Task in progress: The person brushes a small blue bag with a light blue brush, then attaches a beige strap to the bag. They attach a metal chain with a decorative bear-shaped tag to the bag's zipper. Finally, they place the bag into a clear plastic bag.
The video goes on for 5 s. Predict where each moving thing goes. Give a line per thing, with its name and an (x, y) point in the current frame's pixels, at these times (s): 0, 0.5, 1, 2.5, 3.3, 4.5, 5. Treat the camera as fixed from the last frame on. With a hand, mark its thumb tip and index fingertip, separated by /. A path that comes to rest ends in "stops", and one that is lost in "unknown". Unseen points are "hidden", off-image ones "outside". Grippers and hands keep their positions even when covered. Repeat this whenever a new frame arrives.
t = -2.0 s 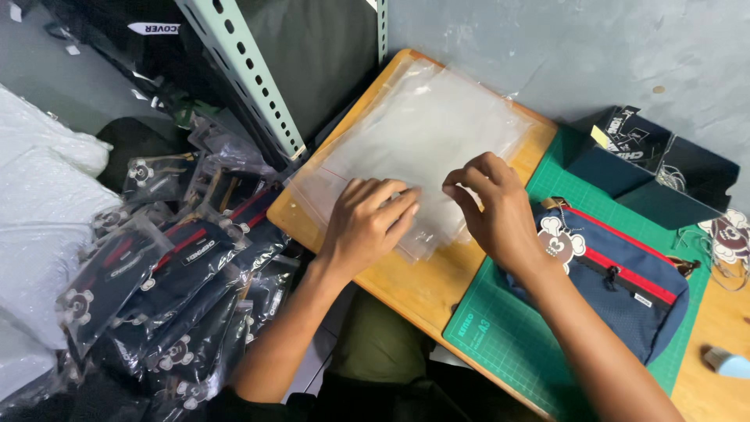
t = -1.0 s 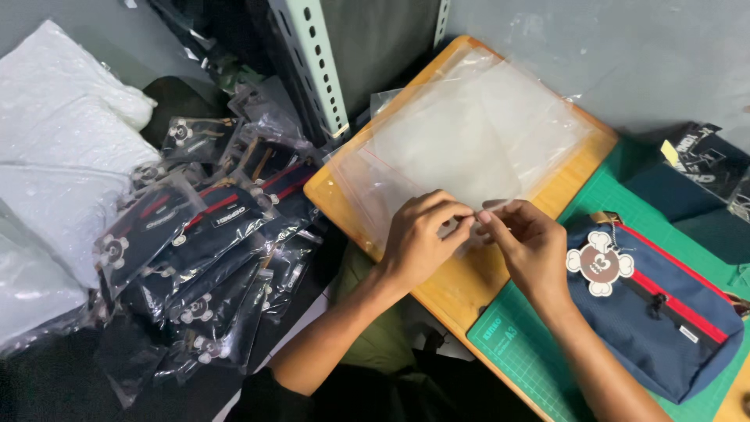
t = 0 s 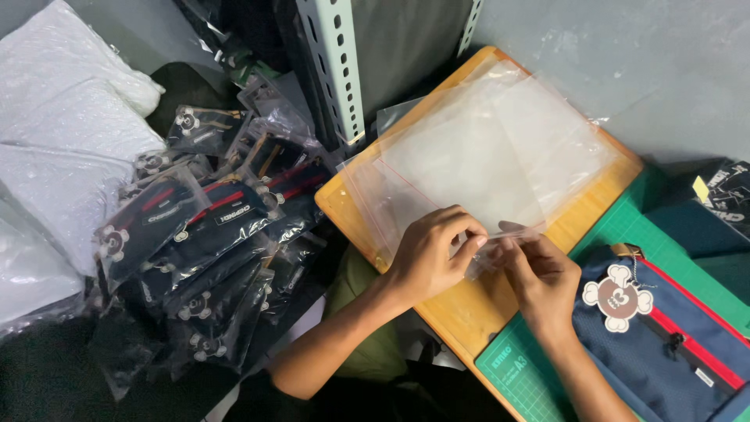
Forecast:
clear plastic zip bag: (455, 176) (459, 176) (470, 177) (537, 194) (580, 219) (592, 231) (581, 226)
navy pouch with red stripe and bear tag: (666, 345) (666, 345) (666, 345) (650, 347) (620, 346) (591, 329) (577, 316)
left hand: (482, 239)/(482, 239) (469, 242)/(472, 237) (465, 240)/(477, 251) (515, 268)/(551, 238) (536, 300)/(594, 293) (551, 327)/(599, 329) (553, 336)/(601, 336)
right hand: (503, 240)/(501, 245) (510, 239)/(507, 243) (515, 238)/(510, 244) (624, 298)/(651, 294) (605, 289)/(607, 257) (613, 288)/(624, 278) (613, 305)/(631, 270)

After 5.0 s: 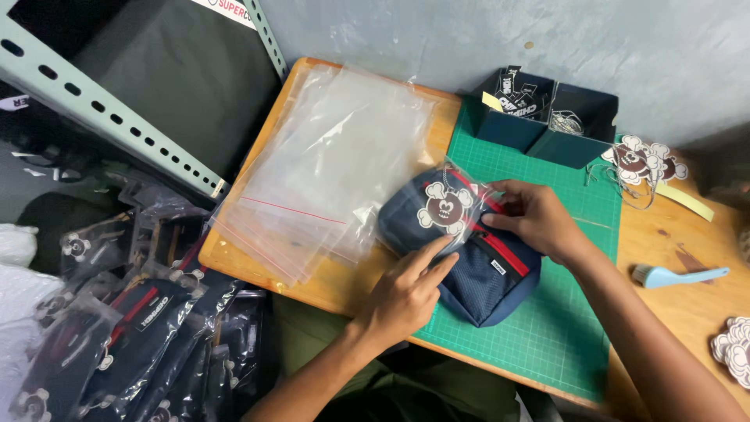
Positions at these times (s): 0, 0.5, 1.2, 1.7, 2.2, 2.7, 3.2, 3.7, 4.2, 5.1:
clear plastic zip bag: (405, 176) (409, 176) (409, 178) (433, 177) (459, 185) (461, 186) (476, 191) (500, 203) stops
navy pouch with red stripe and bear tag: (462, 246) (466, 250) (464, 248) (481, 248) (492, 245) (490, 241) (490, 246) (499, 254) (514, 260) (509, 253)
left hand: (431, 274)/(460, 256) (421, 276)/(448, 254) (428, 279)/(457, 256) (452, 284)/(482, 265) (471, 290)/(506, 275) (472, 293)/(504, 279) (481, 293)/(522, 267) (493, 297)/(543, 279) (492, 309)/(534, 298) (493, 303)/(533, 279)
right hand: (481, 223)/(483, 188) (521, 304)/(500, 202) (526, 302)/(498, 214) (537, 305)/(518, 221) (547, 303)/(538, 228) (541, 296)/(548, 247) (558, 285)/(564, 233) (548, 290)/(553, 240) (571, 271)/(571, 241) (579, 292)/(557, 267)

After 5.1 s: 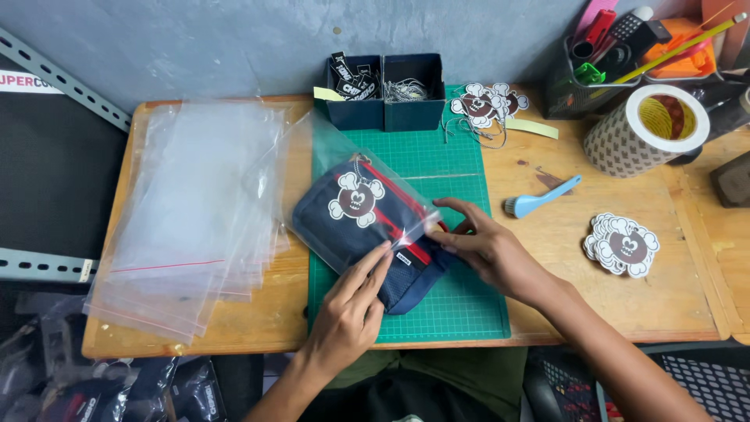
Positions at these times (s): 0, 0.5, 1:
left hand: (368, 286)/(391, 251) (396, 304)/(399, 271) (395, 301)/(386, 273)
right hand: (450, 244)/(423, 229) (439, 233)/(428, 224) (434, 243)/(418, 222)

